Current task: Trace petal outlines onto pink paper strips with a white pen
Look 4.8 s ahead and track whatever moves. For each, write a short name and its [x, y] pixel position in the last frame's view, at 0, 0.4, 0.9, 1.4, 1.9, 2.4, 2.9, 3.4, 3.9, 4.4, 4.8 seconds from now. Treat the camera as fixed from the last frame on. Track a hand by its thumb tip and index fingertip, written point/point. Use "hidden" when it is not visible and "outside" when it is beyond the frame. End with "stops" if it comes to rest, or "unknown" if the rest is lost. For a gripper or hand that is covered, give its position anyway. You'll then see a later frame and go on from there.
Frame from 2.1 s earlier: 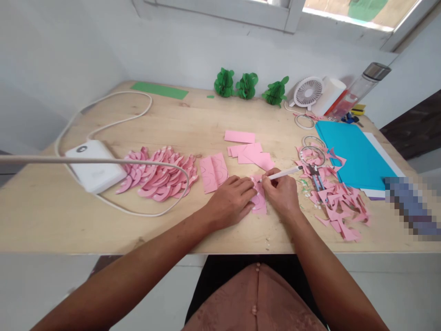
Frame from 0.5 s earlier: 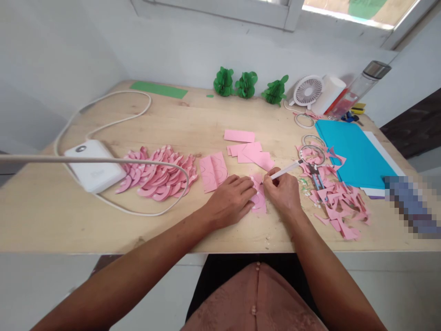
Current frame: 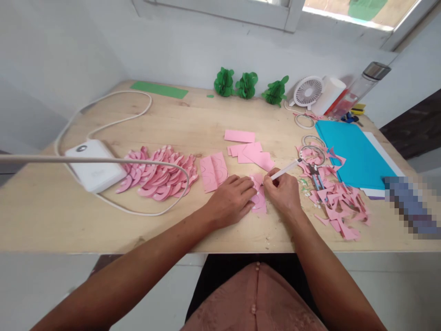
white pen: [282, 171] [281, 171] [279, 172] [278, 173] [282, 171] [289, 177] [287, 180] stops

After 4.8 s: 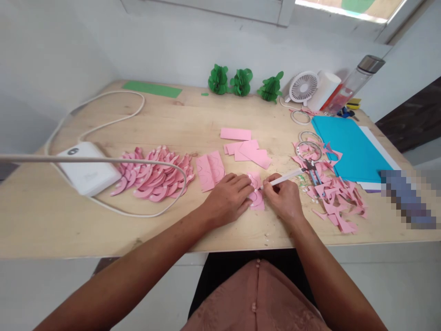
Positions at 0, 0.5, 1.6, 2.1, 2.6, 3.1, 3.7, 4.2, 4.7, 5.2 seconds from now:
white pen: [283, 178] [285, 184] [286, 184] [286, 184] [286, 186] [288, 188] stops
right hand: [266, 183]/[264, 189] [268, 186]/[267, 192] [267, 186]/[267, 193] [268, 187]/[267, 193] [268, 188]/[268, 194] [270, 190]/[269, 195] stops

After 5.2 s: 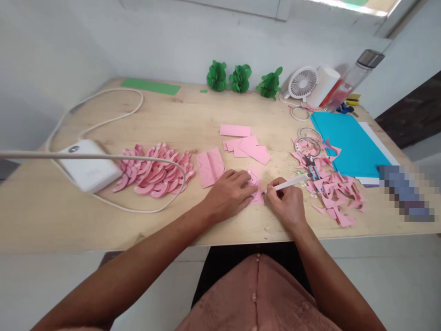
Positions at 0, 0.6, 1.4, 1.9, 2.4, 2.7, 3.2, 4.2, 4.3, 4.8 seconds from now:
white pen: [287, 184] [286, 184] [293, 182] [292, 189] [286, 200] stops
right hand: [270, 188]/[269, 193] [270, 188]/[268, 194] [272, 187]/[271, 192] [269, 190]/[268, 194] [264, 196]/[260, 195] [265, 195]/[261, 195] [265, 196]/[261, 195] [265, 195]/[261, 195] [266, 195]/[262, 196] [265, 198]/[261, 200]

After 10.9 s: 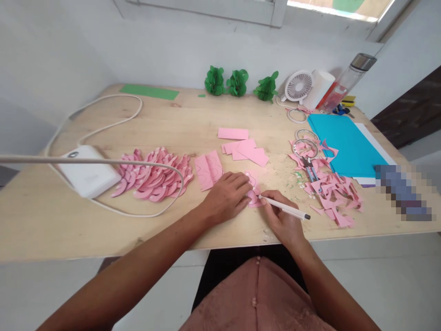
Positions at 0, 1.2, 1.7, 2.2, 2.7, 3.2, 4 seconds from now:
right hand: [264, 201]/[259, 199] [263, 200]/[260, 200] [263, 203]/[259, 202] [258, 207]/[254, 207] stops

